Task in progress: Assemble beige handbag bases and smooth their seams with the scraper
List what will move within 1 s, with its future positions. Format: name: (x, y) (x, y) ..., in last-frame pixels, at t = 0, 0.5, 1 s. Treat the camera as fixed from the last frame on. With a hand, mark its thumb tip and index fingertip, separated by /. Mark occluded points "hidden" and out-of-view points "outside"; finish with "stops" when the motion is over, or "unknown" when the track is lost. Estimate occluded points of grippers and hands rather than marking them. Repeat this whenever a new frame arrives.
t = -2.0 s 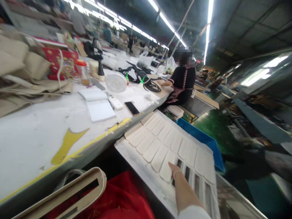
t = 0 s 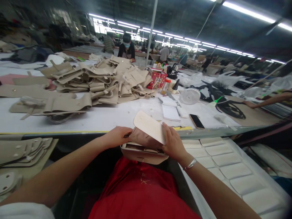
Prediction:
beige handbag body: (143, 156) (137, 154) (140, 154)
cream handbag base panel: (148, 129) (139, 141) (139, 146)
left hand: (131, 139)/(130, 140) (118, 134)/(118, 132) (127, 143)/(126, 133)
right hand: (162, 142)/(163, 124) (149, 148)/(149, 131) (147, 151)/(143, 139)

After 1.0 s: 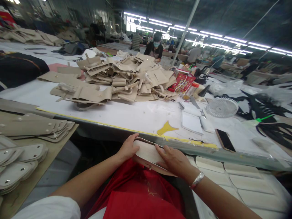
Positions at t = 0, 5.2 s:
beige handbag body: (151, 164) (157, 159)
cream handbag base panel: (150, 153) (158, 152)
left hand: (137, 146)/(138, 135) (134, 133)/(131, 127)
right hand: (158, 162)/(155, 146) (194, 188)/(186, 191)

